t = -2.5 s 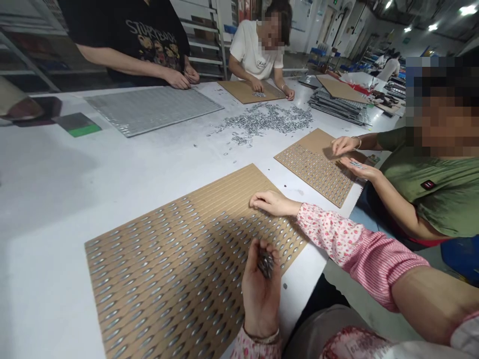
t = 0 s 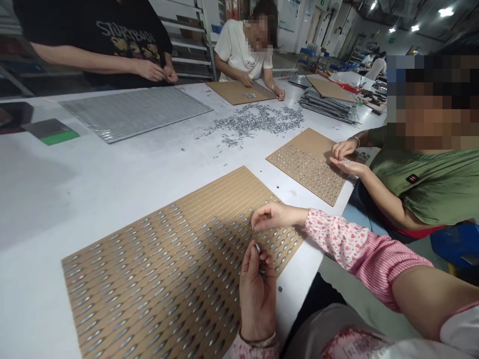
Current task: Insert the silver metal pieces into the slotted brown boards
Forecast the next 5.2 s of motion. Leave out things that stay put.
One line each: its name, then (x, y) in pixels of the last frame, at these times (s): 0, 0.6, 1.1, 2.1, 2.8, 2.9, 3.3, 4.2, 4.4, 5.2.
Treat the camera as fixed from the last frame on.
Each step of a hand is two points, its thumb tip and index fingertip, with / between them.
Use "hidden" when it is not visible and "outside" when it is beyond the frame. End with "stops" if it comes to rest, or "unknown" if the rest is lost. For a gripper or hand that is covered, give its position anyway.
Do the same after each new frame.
left hand: (257, 247)/(255, 242) (258, 254)/(257, 246) (262, 252)/(261, 240) (256, 253)/(253, 242) (260, 254)/(261, 245) (258, 253)/(260, 244) (245, 251)/(259, 239) (261, 255)/(263, 242) (259, 254)/(262, 240) (244, 247)/(254, 239)
right hand: (252, 232)/(252, 230) (255, 201)/(260, 204) (254, 201)/(259, 201) (259, 225)/(259, 226) (262, 197)/(262, 198) (263, 197)/(262, 198) (258, 259)/(257, 251) (267, 194)/(268, 194) (268, 193)/(268, 193) (255, 252)/(253, 252)

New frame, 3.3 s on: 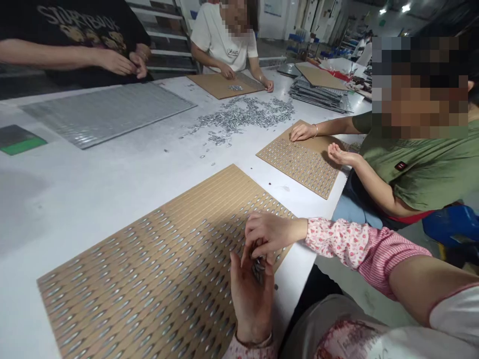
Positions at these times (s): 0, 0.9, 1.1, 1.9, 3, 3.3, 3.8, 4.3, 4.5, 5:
handful of silver metal pieces: (257, 269) (258, 267) (258, 268) (252, 268) (244, 268) (243, 271) (246, 268) (249, 268) (247, 271) (245, 270)
left hand: (237, 253)/(251, 240) (255, 255)/(255, 242) (253, 255)/(254, 240) (235, 250)/(245, 241) (235, 256)/(232, 239) (220, 258)/(230, 239) (239, 257)/(234, 241) (243, 257)/(238, 242) (234, 256)/(234, 242) (229, 257)/(232, 240)
right hand: (251, 260)/(250, 252) (259, 192)/(260, 192) (260, 190)/(260, 190) (247, 253)/(245, 254) (220, 218)/(223, 219) (240, 255)/(240, 252) (228, 210)/(228, 212) (225, 213)/(230, 213) (226, 213)/(233, 211) (240, 255)/(240, 251)

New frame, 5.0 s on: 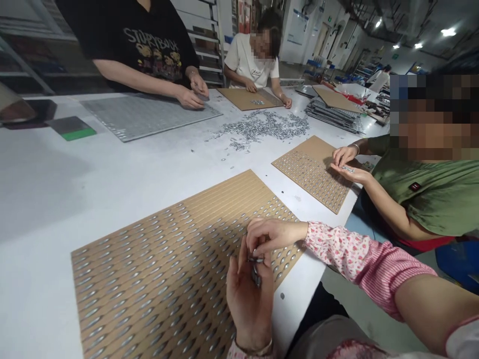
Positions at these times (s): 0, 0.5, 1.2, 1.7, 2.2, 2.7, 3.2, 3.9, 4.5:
left hand: (241, 256)/(246, 240) (251, 256)/(251, 245) (236, 256)/(247, 238) (241, 259)/(247, 240) (251, 259)/(251, 245) (239, 256)/(250, 238) (237, 257)/(250, 239) (240, 259)/(251, 242) (231, 260)/(245, 239)
right hand: (253, 255)/(253, 251) (251, 208)/(249, 208) (248, 211)/(250, 211) (252, 237)/(250, 233) (256, 203)/(258, 204) (256, 203)/(260, 203) (251, 237)/(250, 236) (265, 199)/(264, 199) (258, 275)/(257, 269)

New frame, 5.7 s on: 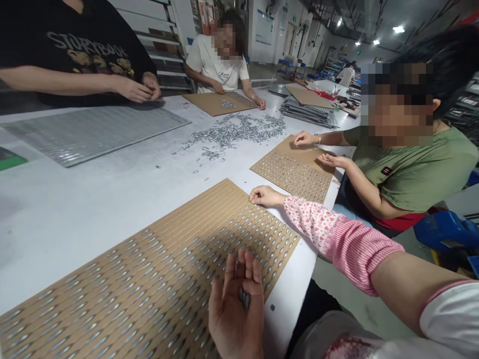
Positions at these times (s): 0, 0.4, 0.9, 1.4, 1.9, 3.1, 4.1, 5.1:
left hand: (221, 280)/(231, 257) (204, 287)/(221, 258) (214, 281)/(221, 264) (218, 280)/(222, 266) (200, 291)/(213, 266) (214, 281)/(220, 265) stops
right hand: (254, 202)/(252, 201) (239, 299)/(239, 295) (216, 238)/(215, 239) (213, 230)/(215, 232) (233, 314)/(231, 304) (219, 224)/(225, 223) (226, 219)/(232, 219) (231, 222)/(235, 215)

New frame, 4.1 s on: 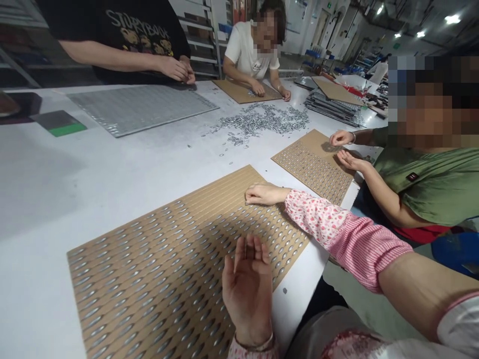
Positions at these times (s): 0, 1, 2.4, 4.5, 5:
handful of silver metal pieces: hidden hidden hidden (239, 122) (231, 245)
left hand: (231, 256)/(239, 242) (234, 256)/(240, 242) (221, 238)/(212, 221) (239, 116)/(230, 118) (225, 226)/(215, 231)
right hand: (245, 203)/(250, 204) (249, 207)/(253, 201) (257, 195)/(251, 189) unknown

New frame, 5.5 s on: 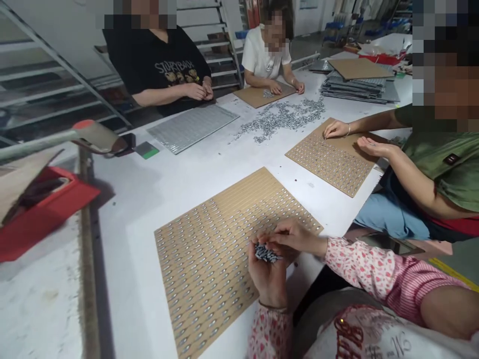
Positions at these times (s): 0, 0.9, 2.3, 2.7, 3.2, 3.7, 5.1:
handful of silver metal pieces: (266, 253) (249, 234) (258, 235) (257, 234) (257, 235) (258, 234) (263, 232)
left hand: (256, 240)/(254, 241) (243, 229)/(237, 227) (250, 224)/(249, 220) (248, 222)/(248, 223) (251, 223)/(249, 220) (251, 220)/(251, 219) (258, 222)/(257, 219)
right hand: (268, 238)/(276, 244) (255, 240)/(259, 240) (244, 207)/(248, 208) (244, 219)/(248, 217) (253, 200)/(256, 199) (253, 201)/(257, 201) (259, 196)/(261, 197)

